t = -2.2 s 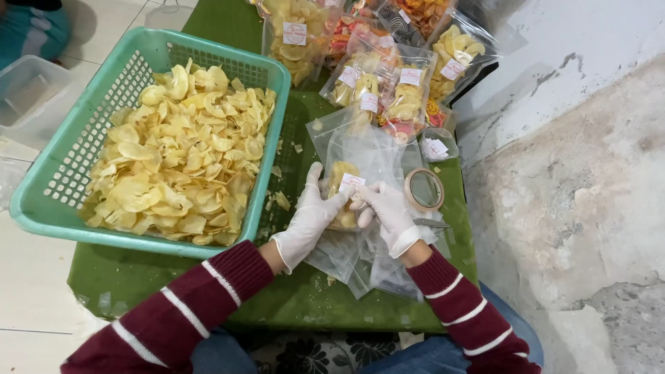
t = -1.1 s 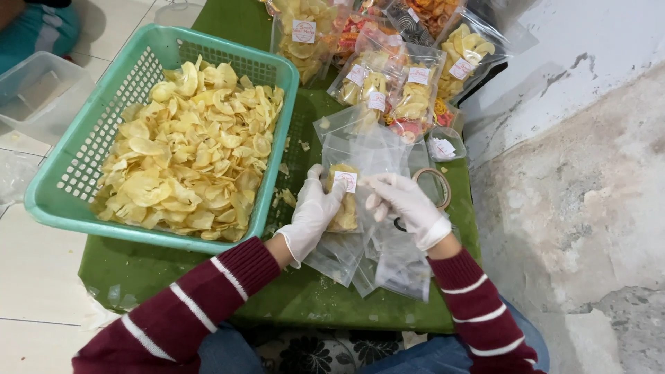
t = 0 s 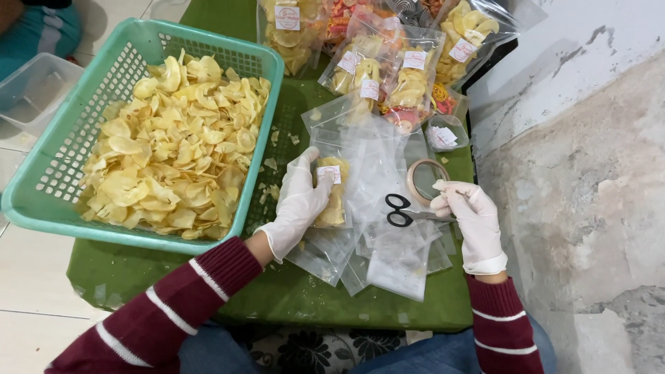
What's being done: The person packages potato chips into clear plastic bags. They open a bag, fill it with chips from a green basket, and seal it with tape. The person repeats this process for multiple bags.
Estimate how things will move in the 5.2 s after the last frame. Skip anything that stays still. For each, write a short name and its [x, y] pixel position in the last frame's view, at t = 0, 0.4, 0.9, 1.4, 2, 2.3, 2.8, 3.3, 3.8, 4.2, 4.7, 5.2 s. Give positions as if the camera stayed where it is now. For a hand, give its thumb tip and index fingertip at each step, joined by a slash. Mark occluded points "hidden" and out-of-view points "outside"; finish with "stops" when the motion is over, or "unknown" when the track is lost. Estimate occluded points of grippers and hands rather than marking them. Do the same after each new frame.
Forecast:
roll of clear tape: [427, 183] [427, 183] [427, 183] [427, 183] [427, 183] [428, 181] [436, 176] [397, 212] [372, 215] [365, 214] [366, 217] [380, 229]
left hand: [330, 177]/[318, 152] [333, 179]/[332, 163] [335, 178]/[336, 165] [334, 176]/[336, 163] [319, 156]/[324, 140] [320, 157]/[324, 141] [318, 149]/[320, 127] [380, 230]/[372, 171] [347, 205]/[345, 203] [340, 198]/[345, 200] [349, 211]/[357, 216] [346, 214]/[367, 185]
right hand: [449, 191]/[441, 185] [449, 190]/[443, 184] [450, 192]/[443, 187] [450, 191]/[444, 186] [458, 187]/[458, 184] [422, 203]/[426, 194] [436, 193]/[435, 193] [430, 226]/[421, 231] [409, 226]/[400, 183] [395, 238]/[385, 202] [405, 249]/[373, 229] [402, 263]/[394, 240]

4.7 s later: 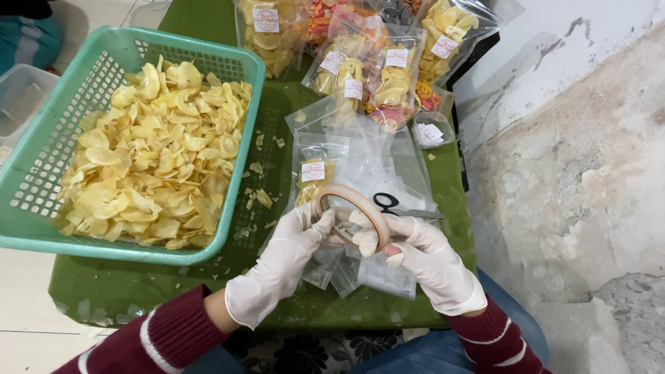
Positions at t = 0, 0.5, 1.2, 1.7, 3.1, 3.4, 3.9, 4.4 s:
roll of clear tape: [351, 218] [363, 230] [363, 227] [368, 226] [371, 235] [373, 235] stops
left hand: [334, 212]/[343, 217] [327, 216]/[349, 186] [346, 235]/[348, 201] [336, 217]/[357, 197] [343, 230]/[355, 240] [329, 223]/[347, 234] [335, 222]/[348, 238] [336, 225]/[350, 237]
right hand: [388, 249]/[357, 230] [387, 262]/[378, 240] [404, 247]/[400, 217] [405, 246]/[387, 221] [391, 264]/[377, 252] [422, 246]/[400, 230] [412, 260]/[396, 246] [405, 263]/[390, 247]

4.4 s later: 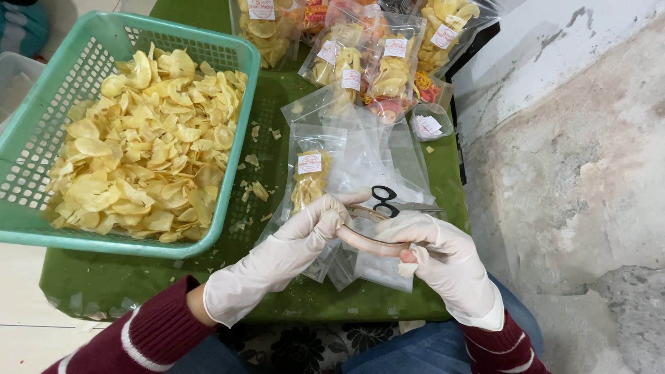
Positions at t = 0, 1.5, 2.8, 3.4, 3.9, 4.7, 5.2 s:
left hand: [333, 217]/[347, 229] [333, 215]/[339, 227] [331, 211]/[364, 197] [334, 212]/[341, 225] stops

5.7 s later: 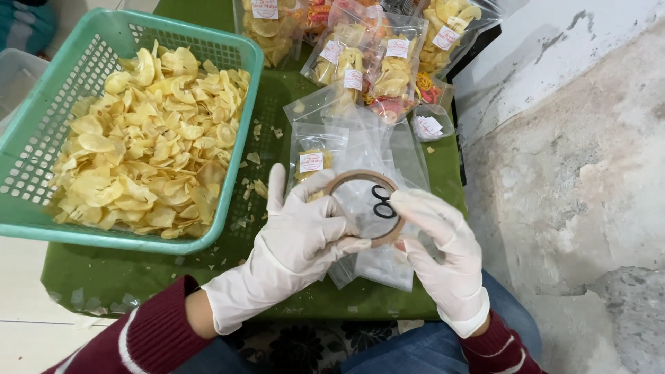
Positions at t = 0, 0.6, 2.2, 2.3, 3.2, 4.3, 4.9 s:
roll of clear tape: [364, 208] [355, 196] [335, 182] [336, 189] [350, 198] [349, 191] [386, 201]
left hand: [274, 175]/[325, 175] [251, 191]/[309, 171] [308, 203]/[286, 184] [345, 212]/[321, 229] [257, 191]/[317, 169] [335, 214]/[324, 220] [374, 247]/[355, 184]
right hand: [402, 239]/[399, 215] [387, 229]/[388, 225] [429, 210]/[425, 213] [412, 216]/[412, 216] [381, 231]/[380, 229] [426, 193]/[426, 187] [384, 232]/[388, 231]

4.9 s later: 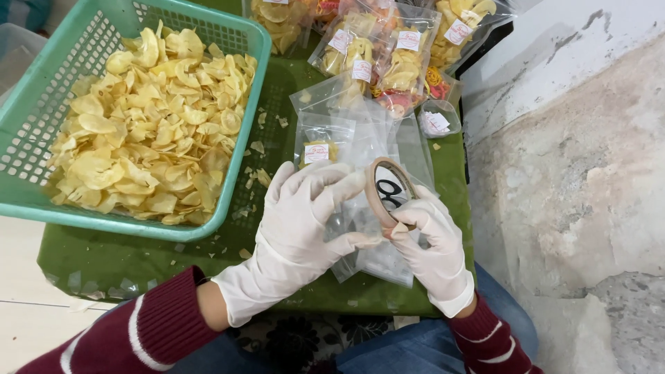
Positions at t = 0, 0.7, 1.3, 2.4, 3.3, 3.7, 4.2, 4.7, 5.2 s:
roll of clear tape: [392, 195] [381, 206] [383, 204] [379, 205] [377, 186] [375, 173] [379, 168] [383, 171] [377, 171]
small labeled clear bag of chips: [320, 157] [320, 157] [320, 157] [320, 157] [320, 157] [316, 175] [317, 174] stops
left hand: [379, 241]/[362, 177] [348, 207]/[341, 210] [341, 211]/[338, 201] [354, 207]/[342, 206] [305, 160]/[307, 173] [287, 168]/[295, 151] [297, 161]/[303, 147] [301, 164]/[299, 153] [320, 156]/[310, 163]
right hand: [389, 226]/[392, 226] [376, 243]/[378, 246] [376, 236]/[381, 242] [376, 236]/[381, 247] [396, 185]/[391, 158] [383, 155]/[376, 128] [388, 155]/[380, 135] [387, 156]/[382, 138] [381, 159]/[374, 139]

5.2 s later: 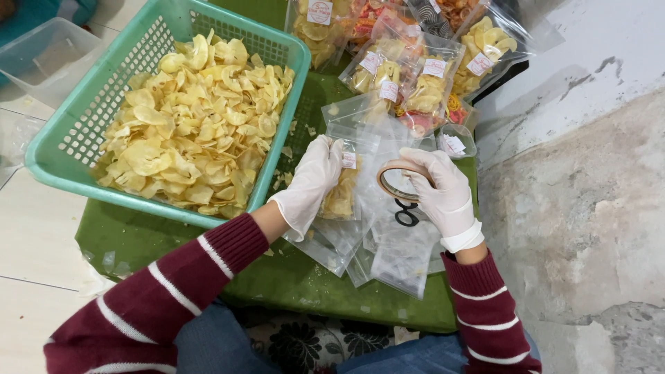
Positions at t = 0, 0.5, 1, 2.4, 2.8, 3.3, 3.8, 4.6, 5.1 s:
roll of clear tape: [404, 182] [401, 161] [399, 164] [396, 173] stops
small labeled clear bag of chips: [343, 179] [343, 180] [342, 178] [342, 179] [341, 179] [342, 181] [346, 186] [349, 190] [351, 192]
left hand: [343, 165]/[333, 171] [317, 157]/[321, 149] [323, 139]/[314, 148] [327, 149]/[320, 157] [330, 153]/[322, 161] [316, 146]/[313, 140] [365, 195]/[358, 156] stops
right hand: [409, 171]/[405, 152] [406, 149]/[390, 133] [398, 149]/[389, 135] [381, 163]/[385, 155] [377, 164]/[380, 155] [376, 174]/[375, 161] [384, 171]/[371, 156] [406, 215]/[405, 196] [408, 214]/[409, 201]

